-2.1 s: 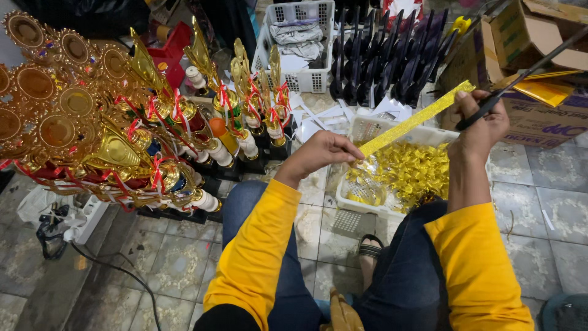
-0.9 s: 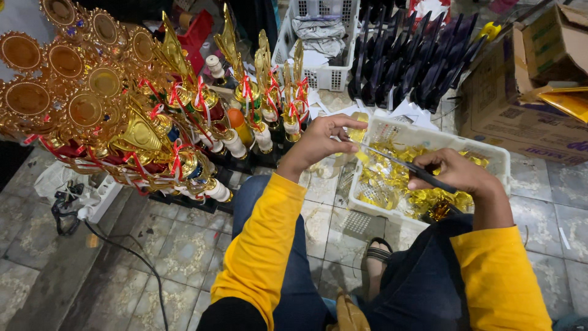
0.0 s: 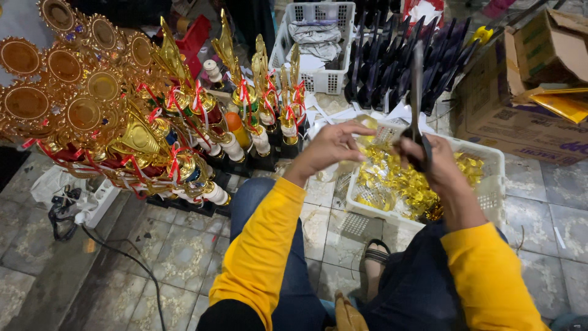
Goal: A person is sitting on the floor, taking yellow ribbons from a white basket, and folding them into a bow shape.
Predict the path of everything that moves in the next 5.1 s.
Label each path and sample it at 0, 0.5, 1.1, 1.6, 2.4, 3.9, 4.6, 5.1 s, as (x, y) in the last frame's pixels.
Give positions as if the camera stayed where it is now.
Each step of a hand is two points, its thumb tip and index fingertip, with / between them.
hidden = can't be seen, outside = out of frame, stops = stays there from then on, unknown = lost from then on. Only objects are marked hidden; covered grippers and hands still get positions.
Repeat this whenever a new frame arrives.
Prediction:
black-handled scissors: (415, 118) (451, 103) (384, 135) (385, 136) (415, 115) (411, 114) (406, 122) (396, 126)
glittery yellow ribbon strip: (369, 131) (399, 130) (365, 141) (361, 118) (379, 146) (374, 139) (375, 141) (380, 138)
left hand: (365, 160)/(374, 131) (373, 156)/(371, 132) (351, 118)/(354, 119) (360, 121)/(361, 120) (380, 138)/(387, 122) (366, 129)/(357, 110) (372, 135)/(364, 112) (374, 141)/(373, 110)
right hand: (398, 140)/(400, 146) (407, 124)/(416, 123) (375, 173)/(378, 162) (369, 165)/(376, 155) (377, 147)/(388, 134) (390, 141)/(406, 137) (376, 139)/(397, 139) (376, 140)/(397, 142)

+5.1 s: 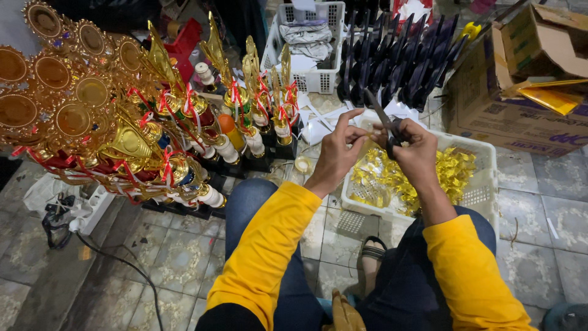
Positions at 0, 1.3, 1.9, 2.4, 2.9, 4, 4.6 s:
black-handled scissors: (386, 122) (534, 101) (533, 100) (425, 153) (393, 163) (416, 108) (379, 126)
glittery yellow ribbon strip: (370, 135) (424, 130) (426, 135) (337, 126) (345, 133) (379, 134) (356, 149)
left hand: (365, 138)/(362, 107) (365, 159)/(374, 155) (368, 170)/(377, 164) (335, 130)/(343, 110) (345, 146)/(352, 125) (370, 172)/(382, 149) (343, 120)/(350, 124)
right hand: (366, 137)/(387, 138) (486, 103)/(498, 109) (486, 102)/(496, 107) (421, 170)/(416, 161) (397, 183)/(407, 181) (388, 125)/(396, 133) (361, 157)/(367, 156)

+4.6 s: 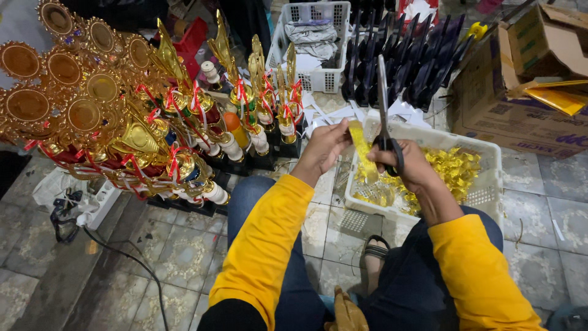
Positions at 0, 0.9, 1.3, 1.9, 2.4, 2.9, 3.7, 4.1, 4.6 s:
black-handled scissors: (384, 124) (376, 126) (425, 106) (407, 111) (402, 114) (424, 106) (514, 97) (531, 99) (548, 102)
glittery yellow ribbon strip: (361, 147) (343, 120) (377, 136) (369, 147) (370, 143) (376, 144) (428, 139) (432, 132) (441, 135)
left hand: (348, 118)/(355, 123) (340, 110)/(343, 112) (374, 131)/(375, 131) (366, 136)/(363, 97) (368, 137)/(359, 95) (373, 138)/(386, 136) (407, 180)/(420, 179) (391, 165)/(403, 171) (391, 175)/(402, 178)
right hand: (366, 154)/(371, 154) (364, 153)/(369, 151) (384, 129)/(392, 124) (375, 139)/(383, 130) (371, 135)/(383, 130) (380, 134)/(392, 126) (456, 110)/(466, 109) (474, 107)/(484, 110) (491, 105)/(504, 107)

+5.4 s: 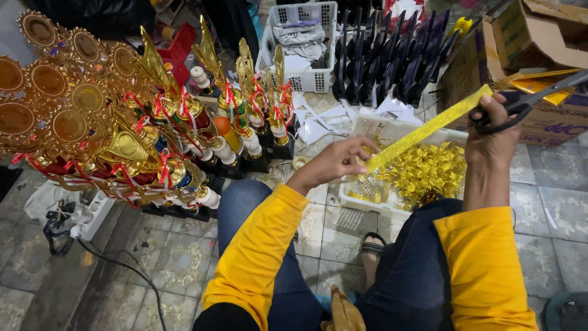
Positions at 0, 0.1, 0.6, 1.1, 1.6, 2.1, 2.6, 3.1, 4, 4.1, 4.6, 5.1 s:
black-handled scissors: (537, 96) (536, 95) (418, 156) (383, 158) (380, 157) (394, 106) (410, 100) (393, 106) (408, 97) (413, 96) (410, 101) (392, 107)
glittery yellow ribbon strip: (426, 130) (428, 129) (331, 123) (342, 131) (343, 133) (362, 129) (373, 129) (368, 141) (363, 127) (371, 130) (370, 136) (358, 148)
left hand: (367, 171)/(377, 153) (370, 175)/(379, 169) (328, 128)/(340, 109) (341, 152)/(351, 124) (341, 154)/(352, 127) (361, 165)/(374, 134) (365, 173)/(381, 145) (355, 136)/(359, 135) (361, 136)/(362, 138) (366, 140)/(369, 142) (355, 132)/(363, 121) (355, 129)/(341, 99)
right hand: (484, 98)/(498, 101) (481, 97)/(498, 100) (410, 169)/(410, 165) (389, 181)/(397, 177) (388, 180)/(414, 174) (382, 118)/(380, 130) (385, 121)/(392, 129) (370, 136)/(378, 137) (374, 123)/(377, 124) (378, 123)/(382, 122) (374, 133)/(381, 127) (362, 137)/(370, 129)

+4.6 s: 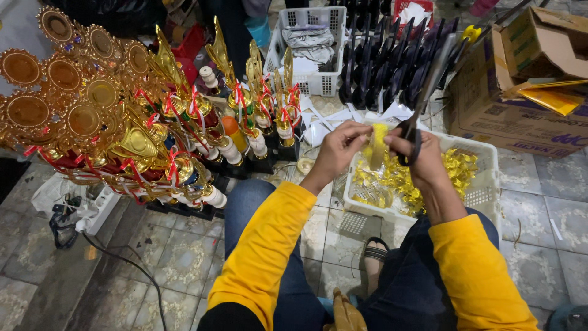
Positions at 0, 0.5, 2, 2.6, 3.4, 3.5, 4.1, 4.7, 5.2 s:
black-handled scissors: (420, 108) (401, 113) (391, 123) (436, 120) (527, 102) (527, 102) (405, 163) (390, 165) (386, 165)
glittery yellow ribbon strip: (379, 141) (366, 152) (362, 155) (384, 146) (424, 136) (424, 136) (344, 126) (355, 138) (356, 138)
left hand: (364, 136)/(372, 126) (364, 134)/(351, 104) (371, 142)/(370, 152) (368, 159)/(376, 167) (367, 169)/(373, 168) (367, 169)/(375, 170) (345, 144)/(350, 115) (352, 163)/(363, 131) (355, 164)/(364, 130)
right hand: (382, 139)/(390, 132) (371, 142)/(379, 134) (365, 143)/(373, 133) (403, 126)/(415, 118) (480, 107)/(491, 111) (480, 107)/(491, 109) (412, 187)/(406, 175) (397, 187)/(400, 186) (393, 194)/(398, 187)

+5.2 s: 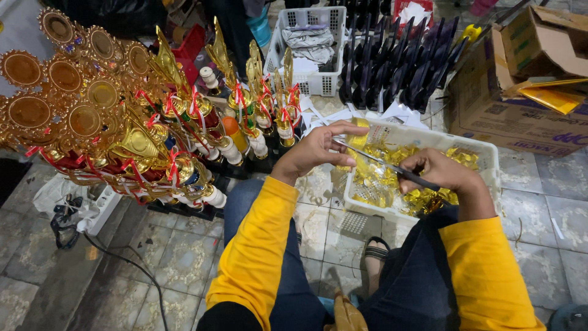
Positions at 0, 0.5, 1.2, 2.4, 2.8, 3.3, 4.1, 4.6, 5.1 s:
black-handled scissors: (388, 165) (383, 165) (378, 163) (354, 130) (372, 125) (403, 111) (405, 107) (392, 110) (392, 112)
glittery yellow ribbon strip: (357, 138) (360, 139) (364, 139) (340, 143) (337, 114) (373, 136) (369, 137) (354, 128) (355, 147)
left hand: (357, 163)/(366, 129) (356, 165)/(366, 127) (358, 168)/(371, 128) (330, 117)/(346, 117) (338, 122)/(351, 122) (368, 146)/(369, 134) (367, 141)/(370, 151) (353, 124)/(364, 125) (352, 132)/(351, 124)
right hand: (394, 194)/(399, 186) (394, 193)/(395, 184) (388, 190)/(387, 183) (348, 162)/(358, 163) (355, 147)/(361, 141) (367, 138)/(379, 142) (370, 136)/(379, 125) (356, 139)/(365, 127) (354, 147)/(360, 131)

